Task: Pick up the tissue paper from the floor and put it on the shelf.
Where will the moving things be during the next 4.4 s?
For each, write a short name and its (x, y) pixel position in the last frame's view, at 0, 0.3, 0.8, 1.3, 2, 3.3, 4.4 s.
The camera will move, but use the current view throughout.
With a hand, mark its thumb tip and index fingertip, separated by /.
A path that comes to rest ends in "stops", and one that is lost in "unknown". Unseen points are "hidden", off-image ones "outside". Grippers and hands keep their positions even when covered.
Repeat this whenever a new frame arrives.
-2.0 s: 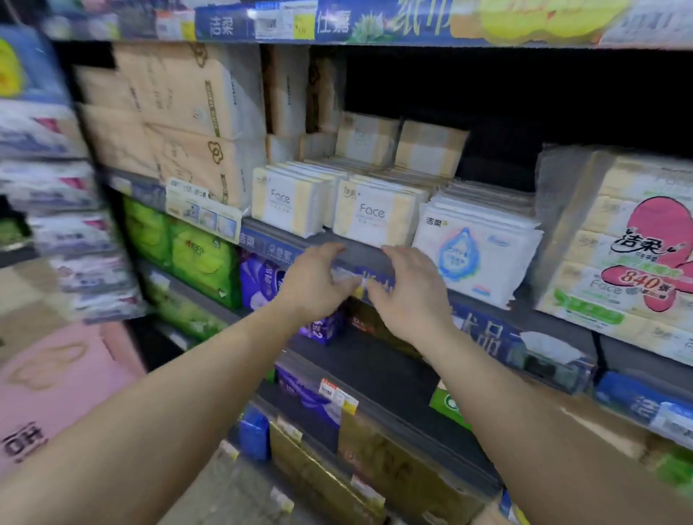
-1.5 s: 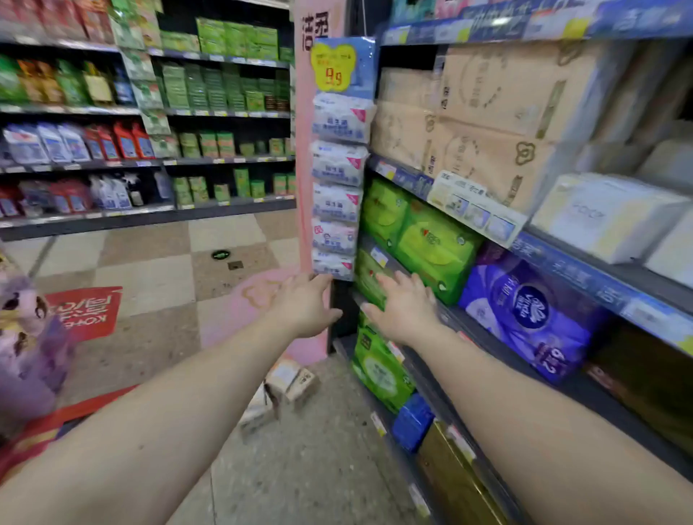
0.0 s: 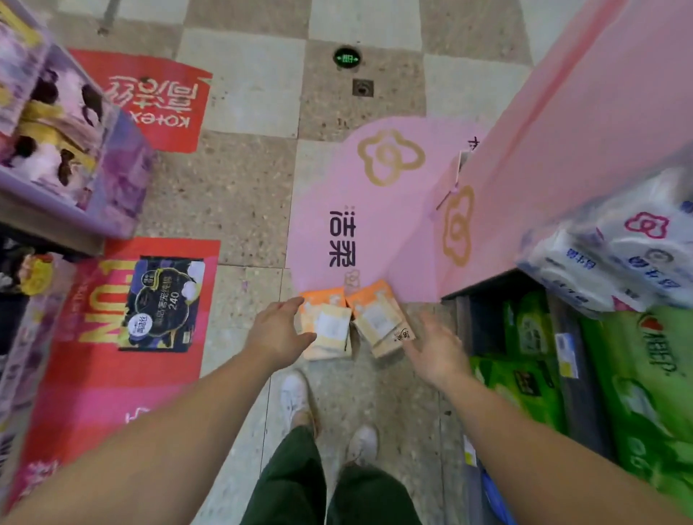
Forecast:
small cream and white Face tissue pack: (326, 324) (326, 324) (326, 324) (332, 329) (382, 275) hidden hidden
small cream and white Face tissue pack: (378, 318) (378, 318) (378, 318) (377, 320) (446, 294) hidden hidden
left hand: (314, 332)/(299, 294) (317, 322)/(303, 298) (338, 321)/(325, 304) (340, 326)/(328, 324) (401, 280)/(391, 269) unknown
right hand: (403, 338)/(415, 311) (382, 331)/(393, 316) (377, 324)/(389, 312) (373, 323)/(379, 325) (442, 302)/(441, 293) unknown

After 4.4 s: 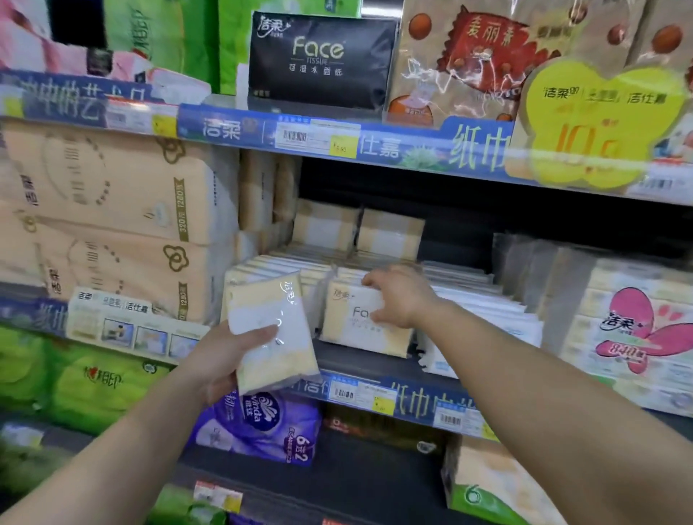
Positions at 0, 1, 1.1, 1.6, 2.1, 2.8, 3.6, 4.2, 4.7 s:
small cream and white Face tissue pack: (271, 331) (363, 315) (365, 313) (369, 327) (361, 326) stops
left hand: (279, 331)/(280, 318) (331, 327)/(300, 288) (333, 335)/(302, 297) (335, 338)/(319, 274) (326, 339)/(301, 282) outside outside outside outside
right hand: (368, 312)/(363, 277) (371, 305)/(360, 273) (371, 304)/(361, 272) (387, 353)/(399, 279) (366, 346)/(380, 284) outside outside outside outside

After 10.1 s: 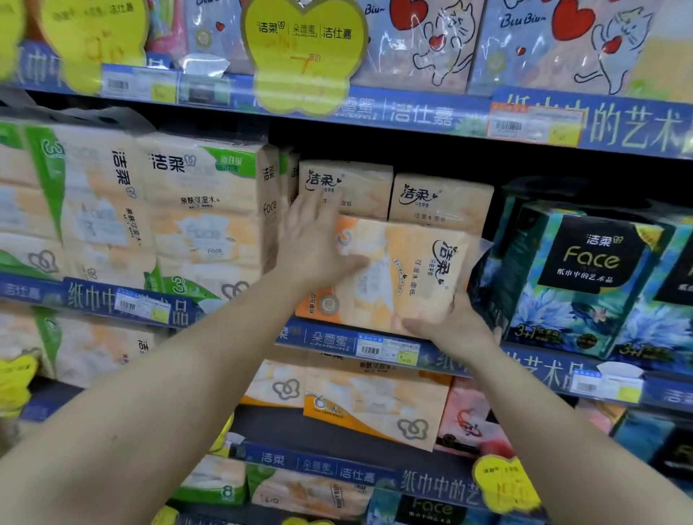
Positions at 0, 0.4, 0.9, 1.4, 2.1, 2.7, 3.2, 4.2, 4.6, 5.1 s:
orange and cream tissue multipack: (381, 276) (375, 220) (342, 240) (334, 241) (266, 252) stops
left hand: (366, 257)/(337, 183) (340, 231)/(311, 210) (315, 267)/(294, 259) (312, 302)/(284, 264) (3, 402)/outside outside outside outside outside outside
right hand: (396, 317)/(441, 284) (446, 211)/(496, 184) (366, 289)/(385, 238) (354, 298)/(384, 242) outside/(14, 345) outside outside outside outside outside

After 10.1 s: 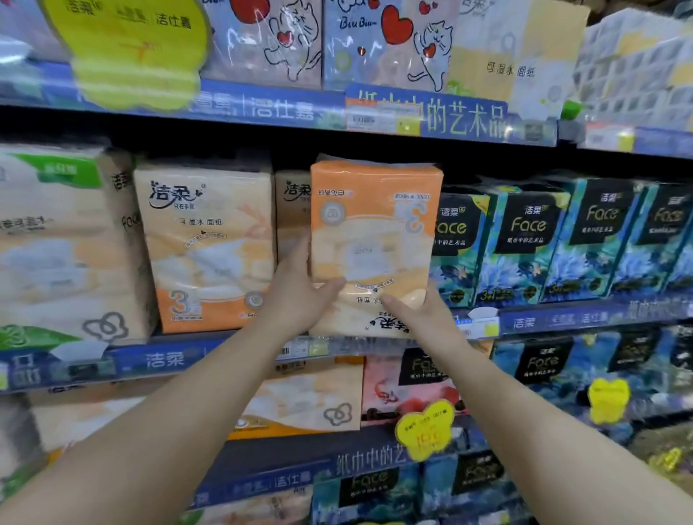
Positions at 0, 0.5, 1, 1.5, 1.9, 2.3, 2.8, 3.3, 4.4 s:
orange and cream tissue multipack: (370, 249) (352, 241) (389, 246) (376, 279) (373, 277) (396, 223) (346, 244) (339, 240) (331, 240)
left hand: (344, 280)/(321, 234) (336, 271)/(305, 228) (390, 280)/(370, 282) (350, 275)/(323, 229) (368, 280)/(355, 207) (362, 244)/(323, 198) (332, 275)/(289, 253) (326, 282)/(292, 259) (294, 292)/(264, 284)
right hand: (383, 300)/(402, 280) (373, 291)/(388, 254) (435, 253)/(433, 204) (409, 261)/(454, 213) (412, 320)/(441, 306) (429, 242)/(475, 213) (374, 258)/(394, 206) (369, 283)/(364, 254) (366, 292)/(369, 245)

